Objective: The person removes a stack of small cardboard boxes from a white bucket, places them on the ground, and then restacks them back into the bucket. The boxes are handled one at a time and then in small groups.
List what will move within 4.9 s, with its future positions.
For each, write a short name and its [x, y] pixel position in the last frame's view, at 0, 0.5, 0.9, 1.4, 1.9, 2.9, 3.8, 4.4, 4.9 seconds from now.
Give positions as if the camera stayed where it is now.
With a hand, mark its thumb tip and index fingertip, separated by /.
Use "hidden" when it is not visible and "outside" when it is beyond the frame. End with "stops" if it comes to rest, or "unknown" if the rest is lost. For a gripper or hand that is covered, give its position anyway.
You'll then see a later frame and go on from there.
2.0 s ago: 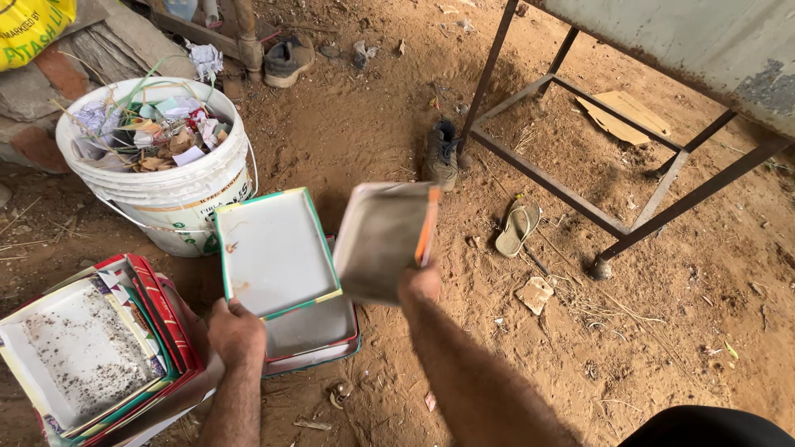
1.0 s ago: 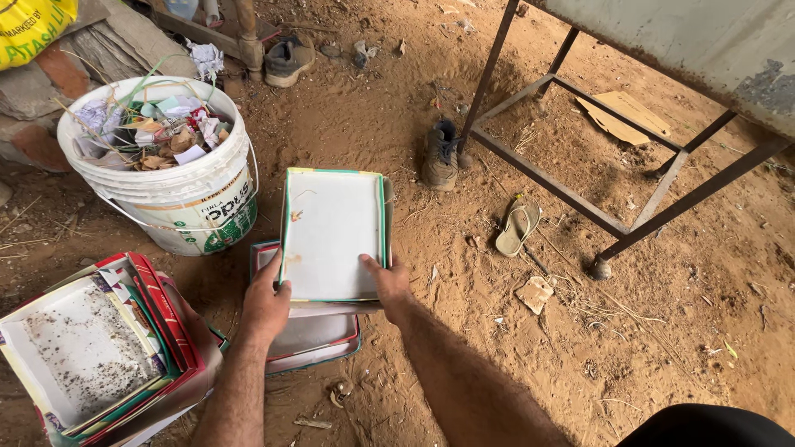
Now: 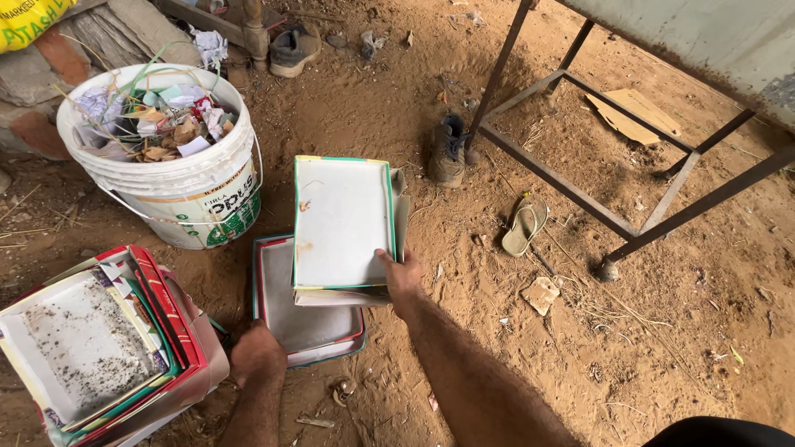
green-and-yellow-edged white box lid: [343, 223] [351, 221] [413, 210] [341, 295] [318, 311] [342, 294] [331, 275] [320, 256] [311, 224]
orange-edged brown cardboard tray: [354, 294] [357, 292] [410, 268] [346, 311] [327, 322] [345, 305] [336, 286] [325, 269] [319, 236]
red-edged white box lid: [302, 308] [292, 278] [274, 244] [312, 233] [323, 238] [347, 228] [334, 202] [313, 177] [304, 132]
blue-edged grey cardboard tray: [320, 349] [320, 349] [320, 349] [320, 349] [320, 349] [307, 316] [342, 304] [334, 303] [358, 244]
left hand: [270, 340]/[263, 334] [254, 295]/[244, 296] [226, 287]/[221, 285] [265, 281]/[257, 281] [280, 276]/[267, 260] [273, 345]/[252, 347] [269, 264]/[272, 253] [266, 210]/[245, 193] [246, 162]/[239, 147]
right hand: [380, 254]/[394, 251] [399, 254]/[397, 249] [441, 255]/[447, 251] [382, 266]/[381, 260] [385, 264]/[378, 260] [375, 268]/[392, 258] [367, 246]/[378, 235] [365, 226]/[367, 205] [372, 173]/[370, 139]

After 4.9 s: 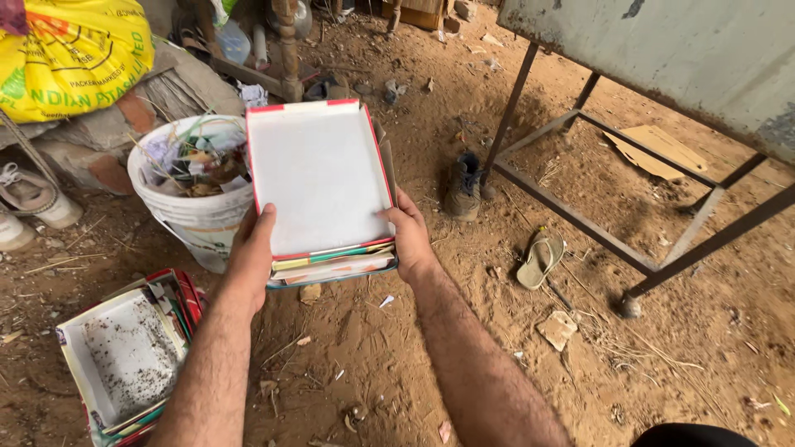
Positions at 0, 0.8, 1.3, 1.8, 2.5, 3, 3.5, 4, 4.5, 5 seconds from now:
green-and-yellow-edged white box lid: [325, 258] [192, 175] [188, 163] [184, 168] [191, 175] [191, 169] [222, 174] [226, 178] [212, 182] [184, 173]
orange-edged brown cardboard tray: [333, 269] [197, 188] [193, 175] [189, 179] [193, 187] [198, 181] [225, 185] [230, 189] [216, 193] [189, 183]
red-edged white box lid: [319, 179] [178, 95] [179, 102] [178, 109] [203, 116] [202, 109] [206, 111] [208, 124] [201, 126] [191, 119]
blue-edged grey cardboard tray: [333, 279] [203, 187] [174, 176] [164, 179] [184, 188] [195, 182] [221, 186] [229, 191] [218, 199] [193, 190]
left hand: [270, 205]/[267, 191] [98, 113]/[131, 122] [116, 116]/[129, 119] [133, 115]/[91, 80] [155, 139]/[161, 109] [165, 136]/[168, 130] [226, 132]/[213, 106] [208, 126]/[201, 111] [208, 143]/[206, 131] [187, 139]/[179, 112]
right hand: [382, 212]/[381, 182] [254, 123]/[249, 96] [235, 119]/[248, 124] [240, 131]/[272, 97] [233, 156]/[234, 126] [201, 148]/[233, 140] [202, 157]/[229, 133] [205, 160]/[238, 139] [203, 169]/[238, 143] [208, 143]/[225, 123]

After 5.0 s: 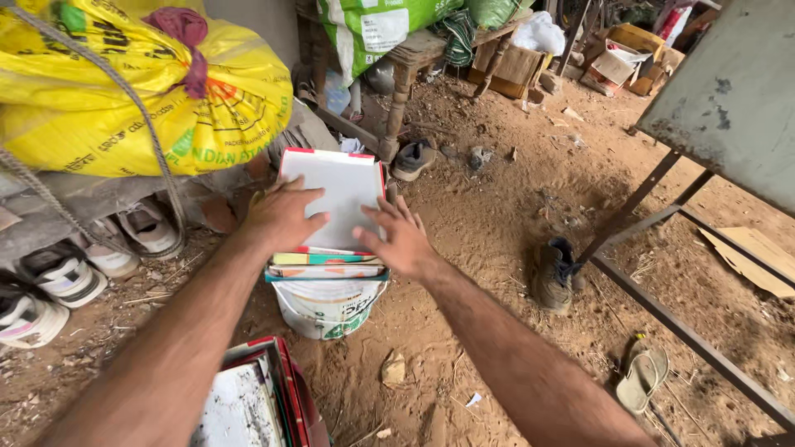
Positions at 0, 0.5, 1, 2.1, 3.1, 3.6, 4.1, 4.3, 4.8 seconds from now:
red-edged white box lid: [330, 199] [331, 201] [331, 224] stops
maroon box with dirt-speckled white interior: [238, 407] [238, 407] [238, 407] [231, 442] [233, 419] [219, 402] [218, 348] [223, 336] [203, 329]
left hand: [325, 220]/[318, 188] [302, 239]/[287, 206] [284, 278]/[239, 233] outside [167, 437]/[180, 409] [135, 361]/[168, 353] [115, 323]/[143, 314] [126, 293]/[148, 287] [99, 278]/[120, 266]
right hand: [355, 235]/[365, 207] [338, 286]/[361, 235] [347, 323]/[369, 280] outside/[289, 436] outside/[289, 402] [270, 417]/[288, 368] [301, 371]/[291, 361] [322, 363]/[287, 361] [300, 371]/[292, 350]

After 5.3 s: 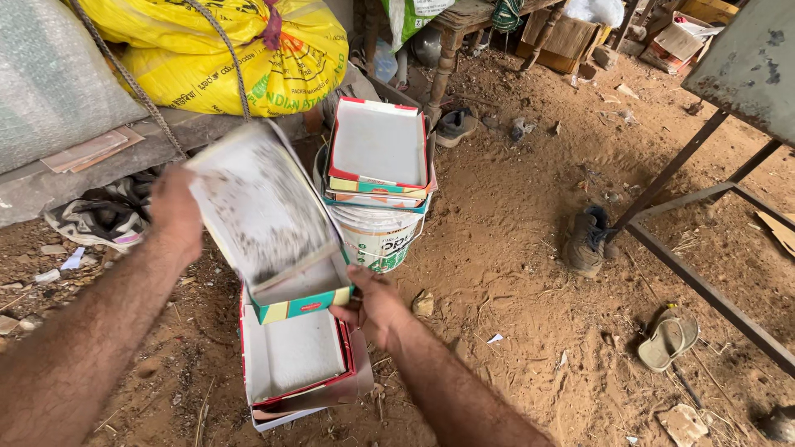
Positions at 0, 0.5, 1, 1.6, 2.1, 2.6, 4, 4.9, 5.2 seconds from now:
maroon box with dirt-speckled white interior: [260, 205] [227, 208] [249, 221] [254, 223] [260, 227] [341, 151] [390, 128] [385, 142] [385, 142]
small teal-and-yellow box with white interior: [299, 283] [313, 297] [318, 289] [290, 330] [294, 325] [294, 325] [294, 325] [296, 334] [292, 336]
red cardboard box with stained interior: [296, 350] [296, 350] [296, 350] [296, 350] [296, 350] [296, 350] [296, 350] [300, 335] [298, 337]
flattened pinkish-brown cardboard box: [335, 390] [335, 390] [335, 390] [335, 390] [335, 390] [335, 390] [335, 390] [328, 401] [320, 405]
left hand: [189, 179]/[205, 184] [144, 189]/[146, 188] [173, 205]/[178, 208] [175, 206]/[176, 208] [186, 203]/[188, 205] [293, 125]/[284, 120] [372, 161]/[353, 124] [266, 355]/[248, 358] [258, 362]/[238, 348]
right hand: [352, 266]/[344, 273] [360, 302]/[361, 297] [369, 272]/[376, 279] [324, 343]/[331, 314] [326, 302]/[327, 311] [406, 177]/[394, 185] [395, 176]/[420, 141] [326, 346]/[339, 310] [325, 361]/[340, 322]

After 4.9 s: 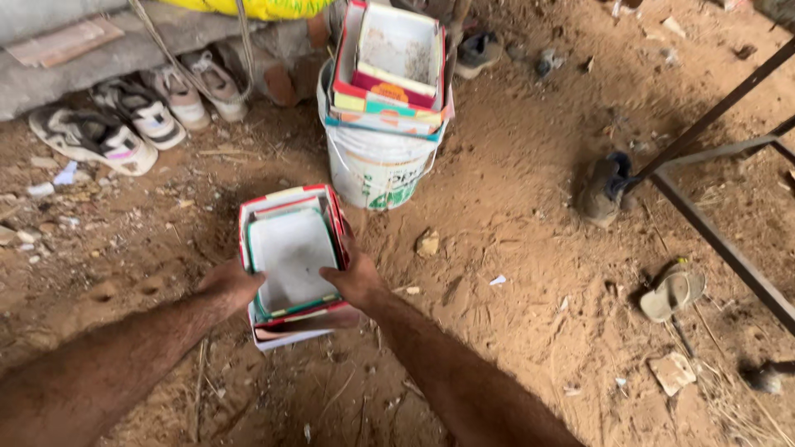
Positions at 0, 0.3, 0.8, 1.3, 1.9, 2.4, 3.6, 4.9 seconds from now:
small teal-and-yellow box with white interior: [293, 258] [289, 259] [293, 263] [293, 267] [289, 267] [265, 269] [403, 264] [430, 273]
red cardboard box with stained interior: [296, 255] [293, 256] [298, 261] [297, 262] [295, 261] [280, 253] [401, 267] [476, 266]
pale lavender box with red-rimmed insert: [292, 339] [288, 340] [294, 340] [294, 341] [290, 342] [274, 345] [355, 316] [360, 251]
flattened pinkish-brown cardboard box: [323, 322] [315, 324] [323, 325] [326, 324] [329, 322] [297, 336] [410, 341] [440, 330]
left hand: [263, 276]/[246, 278] [255, 282]/[235, 267] [253, 265]/[237, 255] [256, 285]/[246, 288] [262, 296]/[248, 281] [255, 292]/[248, 282] [331, 249]/[329, 252] [321, 235]/[311, 230]
right hand: [323, 271]/[337, 237] [321, 285]/[338, 250] [331, 275]/[348, 253] [347, 285]/[350, 273] [335, 279]/[355, 258] [292, 304]/[328, 250] [431, 293]/[429, 280] [456, 291]/[473, 277]

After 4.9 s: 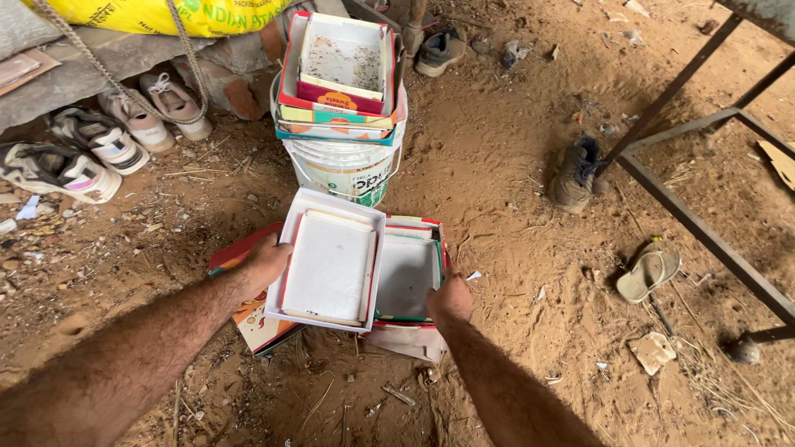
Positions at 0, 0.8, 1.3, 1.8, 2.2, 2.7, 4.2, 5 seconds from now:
small teal-and-yellow box with white interior: [406, 276] [418, 241] [419, 203] [329, 244] [328, 263] [299, 270] [422, 282] [402, 280]
red cardboard box with stained interior: [407, 272] [407, 272] [407, 272] [407, 272] [407, 272] [400, 266] [432, 282] [446, 285]
pale lavender box with red-rimmed insert: [327, 261] [304, 267] [307, 266] [327, 269] [323, 272] [297, 269] [425, 276] [406, 277]
left hand: [289, 247]/[281, 242] [263, 256]/[259, 251] [266, 254]/[263, 251] [283, 256]/[294, 265] [283, 242]/[288, 249] [269, 272]/[262, 266] [393, 276]/[389, 251] [371, 263]/[364, 267]
right hand: [432, 291]/[449, 275] [448, 256]/[457, 249] [453, 218]/[466, 206] [373, 258]/[380, 242] [363, 272]/[382, 246] [423, 283]/[442, 267] [453, 269]/[468, 275] [437, 261]/[447, 273]

